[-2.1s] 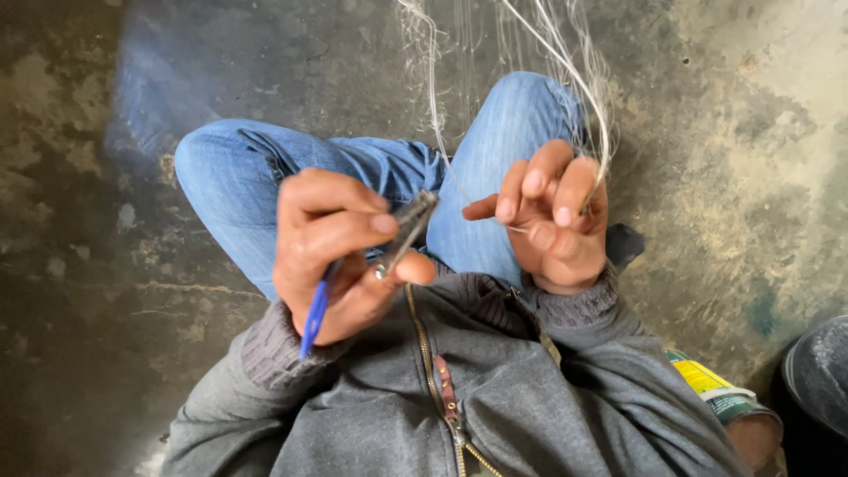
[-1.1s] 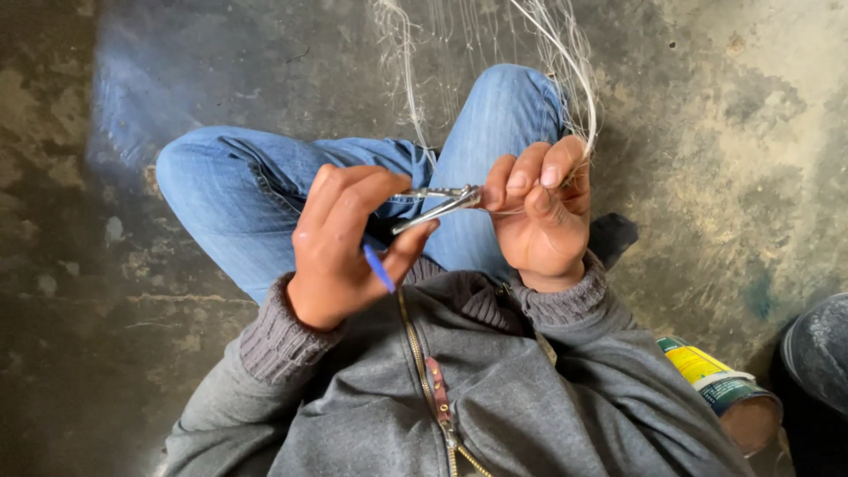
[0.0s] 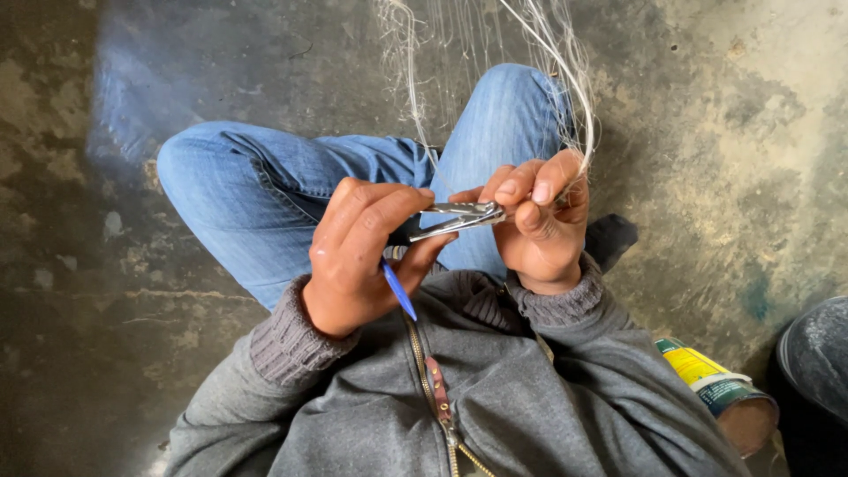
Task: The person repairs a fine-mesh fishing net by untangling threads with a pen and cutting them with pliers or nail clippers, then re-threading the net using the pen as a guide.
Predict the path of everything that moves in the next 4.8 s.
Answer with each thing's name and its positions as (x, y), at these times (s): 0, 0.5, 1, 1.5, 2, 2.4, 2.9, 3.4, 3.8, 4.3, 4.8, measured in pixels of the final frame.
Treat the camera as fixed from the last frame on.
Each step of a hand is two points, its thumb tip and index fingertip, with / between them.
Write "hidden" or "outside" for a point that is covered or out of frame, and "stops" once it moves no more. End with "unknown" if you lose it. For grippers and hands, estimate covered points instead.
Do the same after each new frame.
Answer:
metal nail clippers: (458, 217) (457, 216) (456, 216) (456, 214) (451, 213) (439, 237) (444, 249) (315, 258) (377, 224) (466, 262) hidden
blue pen-like netting needle: (392, 280) (389, 276) (388, 275) (388, 271) (384, 271) (355, 290) (359, 303) (245, 279) (331, 239) (446, 274) (453, 294)
fine white fishing net: (493, 64) (490, 63) (489, 62) (488, 61) (488, 60) (494, 61) (498, 63) (485, 63) (497, 113) (646, 76) (696, 77)
left hand: (449, 228)/(423, 198) (446, 226)/(424, 199) (446, 227)/(425, 197) (447, 225)/(429, 197) (439, 221)/(422, 200) (429, 256)/(402, 221) (435, 275)/(406, 236) (299, 266)/(312, 239) (386, 238)/(397, 225) (488, 275)/(488, 274) (485, 289)/(478, 265)
right hand: (526, 213)/(539, 201) (525, 214)/(538, 202) (525, 214)/(537, 201) (525, 214)/(536, 201) (524, 211)/(534, 201) (519, 195)/(536, 188) (530, 210)/(541, 196) (556, 203)/(555, 193) (592, 253)/(587, 247) (757, 225)/(738, 225) (773, 146)/(744, 151)

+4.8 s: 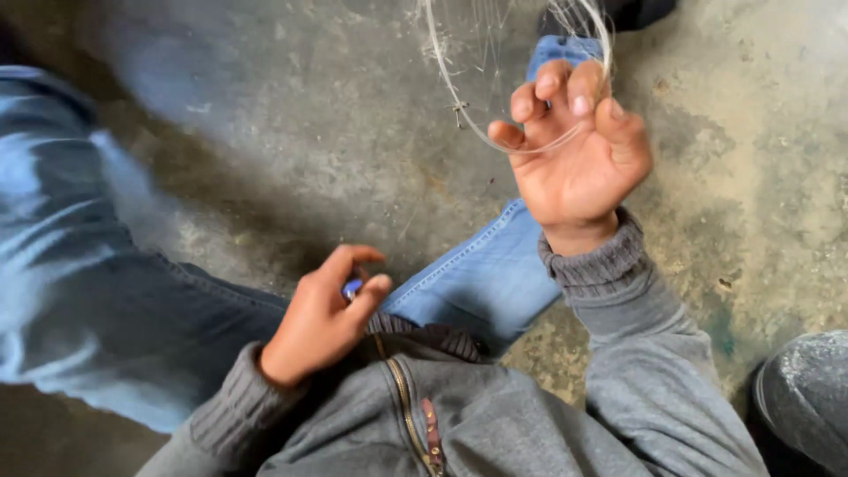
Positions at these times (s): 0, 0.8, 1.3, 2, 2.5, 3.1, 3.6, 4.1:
blue pen-like netting needle: (351, 288) (319, 165) (218, 125) (226, 156) (229, 152) (248, 154) (260, 156) (260, 150)
fine white fishing net: (519, 46) outside outside (292, 34) (314, 35) (304, 35) (320, 44) (322, 45)
left hand: (384, 282)/(382, 261) (326, 186)/(299, 168) (254, 139)/(273, 141) (258, 170)/(276, 172) (254, 164)/(272, 162) (288, 156)/(304, 158) (301, 151)/(315, 151) (299, 144)/(313, 145)
right hand: (599, 108)/(578, 117) (443, 83)/(427, 101) (394, 93)/(379, 120) (407, 114)/(393, 136) (394, 132)/(410, 130) (366, 126)/(374, 124) (358, 133)/(385, 131) (365, 125)/(391, 126)

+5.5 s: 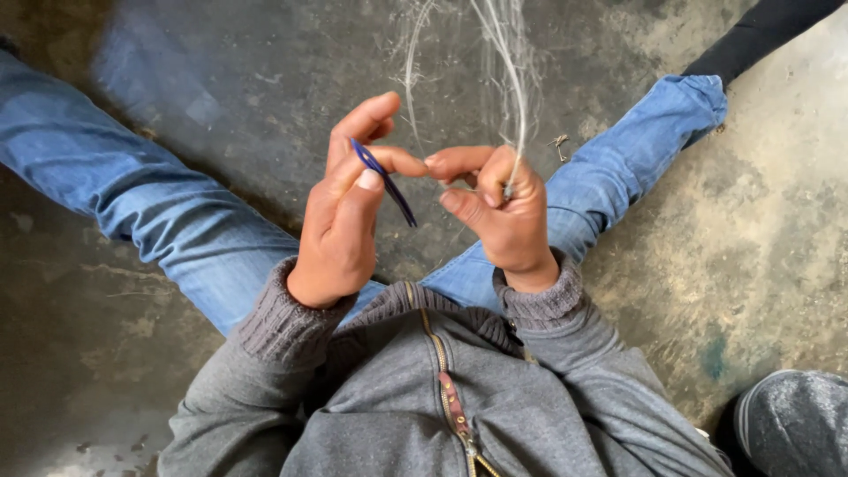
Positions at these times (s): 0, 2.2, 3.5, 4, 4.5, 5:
blue pen-like netting needle: (386, 182) (538, 252) (423, 215) (433, 215) (437, 233) (429, 237)
fine white fishing net: (474, 73) (482, 69) (475, 90) (481, 91) (469, 95) (463, 93)
left hand: (372, 174)/(424, 169) (440, 227)/(504, 207) (432, 187)/(445, 181) (427, 193)/(441, 189) (444, 210)/(440, 200) (439, 208)/(433, 200)
right hand: (449, 194)/(492, 200) (476, 169)/(519, 179) (468, 195)/(507, 197) (467, 205)/(512, 200) (470, 200)/(508, 192) (458, 206)/(504, 193)

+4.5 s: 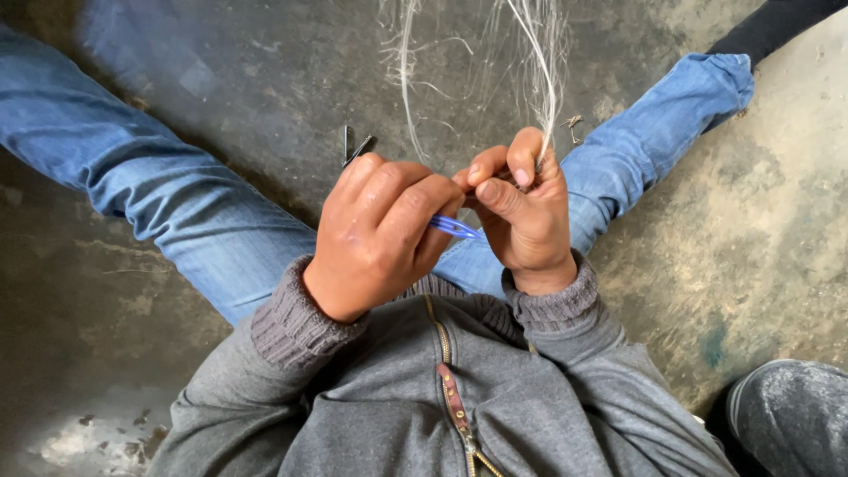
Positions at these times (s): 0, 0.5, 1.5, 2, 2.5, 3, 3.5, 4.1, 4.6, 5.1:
blue pen-like netting needle: (448, 225) (439, 229) (271, 186) (96, 148) (53, 171) (44, 171) (37, 180) (91, 181) (465, 178) (529, 334)
fine white fishing net: (488, 73) (481, 70) (495, 70) (493, 69) (490, 71) (493, 72) (490, 74) (491, 70) (498, 64) (512, 58)
left hand: (457, 200)/(452, 189) (450, 198)/(444, 189) (294, 201)/(328, 186) (95, 164)/(128, 137) (20, 179)/(67, 157) (10, 179)/(58, 158) (4, 186)/(48, 160) (108, 190)/(137, 165) (441, 187)/(451, 172) (510, 319)/(526, 313)
right hand: (483, 188)/(523, 180) (469, 194)/(518, 180) (485, 187)/(525, 183) (484, 187)/(525, 178) (485, 186)/(526, 173) (488, 182)/(527, 170) (488, 181)/(528, 169) (485, 180)/(524, 168) (471, 193)/(518, 186) (491, 166)/(533, 163)

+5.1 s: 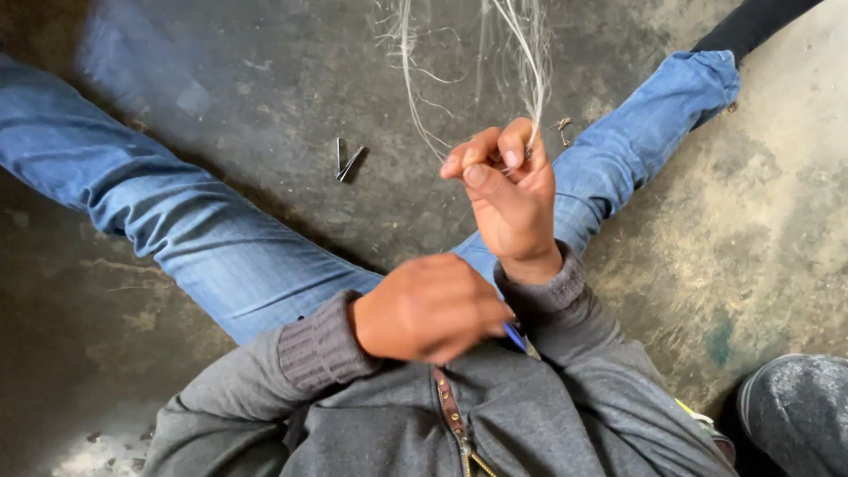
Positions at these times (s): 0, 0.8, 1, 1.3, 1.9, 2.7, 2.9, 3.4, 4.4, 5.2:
blue pen-like netting needle: (511, 333) (381, 275) (420, 309) (323, 224) (434, 327) (421, 191) (435, 186) (494, 208) (423, 274) (459, 331)
fine white fishing net: (482, 66) (480, 75) (465, 79) (452, 77) (462, 84) (505, 83) (497, 84) (480, 81) (505, 83) (513, 93)
left hand: (491, 319)/(508, 312) (373, 295)/(395, 243) (417, 310)/(446, 288) (342, 239)/(348, 222) (421, 309)/(449, 312) (407, 199)/(416, 186) (409, 181)/(431, 174) (468, 212)/(486, 186) (438, 268)/(450, 253) (460, 318)/(471, 312)
right hand: (469, 171)/(510, 166) (479, 197)/(521, 180) (471, 198)/(507, 180) (471, 198)/(508, 181) (477, 203)/(512, 186) (516, 211)/(527, 201) (516, 213)/(518, 206) (532, 201)/(498, 206) (515, 198)/(536, 196) (537, 223)/(553, 212)

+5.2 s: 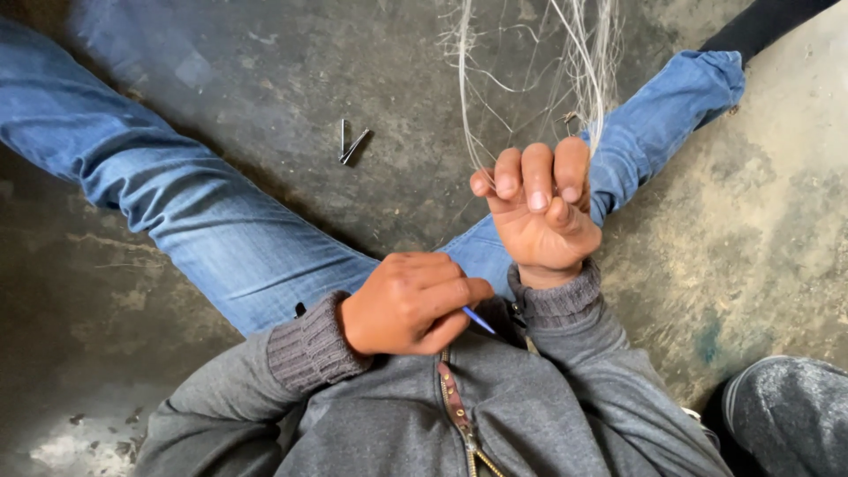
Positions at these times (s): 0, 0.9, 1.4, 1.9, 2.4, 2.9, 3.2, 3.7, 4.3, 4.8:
blue pen-like netting needle: (472, 315) (494, 331) (481, 170) (448, 367) (409, 267) (435, 221) (505, 133) (525, 214) (435, 260) (519, 241)
fine white fishing net: (541, 73) (544, 71) (528, 68) (521, 68) (555, 72) (557, 84) (564, 77) (545, 62) stops
left hand: (473, 302)/(484, 297) (490, 318)/(517, 277) (470, 169)/(487, 157) (457, 300)/(466, 310) (401, 276)/(413, 263) (426, 243)/(436, 199) (483, 135)/(490, 130) (560, 273)/(570, 287) (420, 264)/(452, 249) (448, 222)/(495, 222)
right hand: (557, 208)/(572, 199) (548, 187)/(546, 185) (552, 174)/(542, 185) (543, 165)/(531, 174) (586, 180)/(570, 187) (586, 223)/(566, 221) (578, 248)/(559, 245) (537, 222)/(550, 207) (562, 233)/(551, 191) (604, 246)/(555, 196)

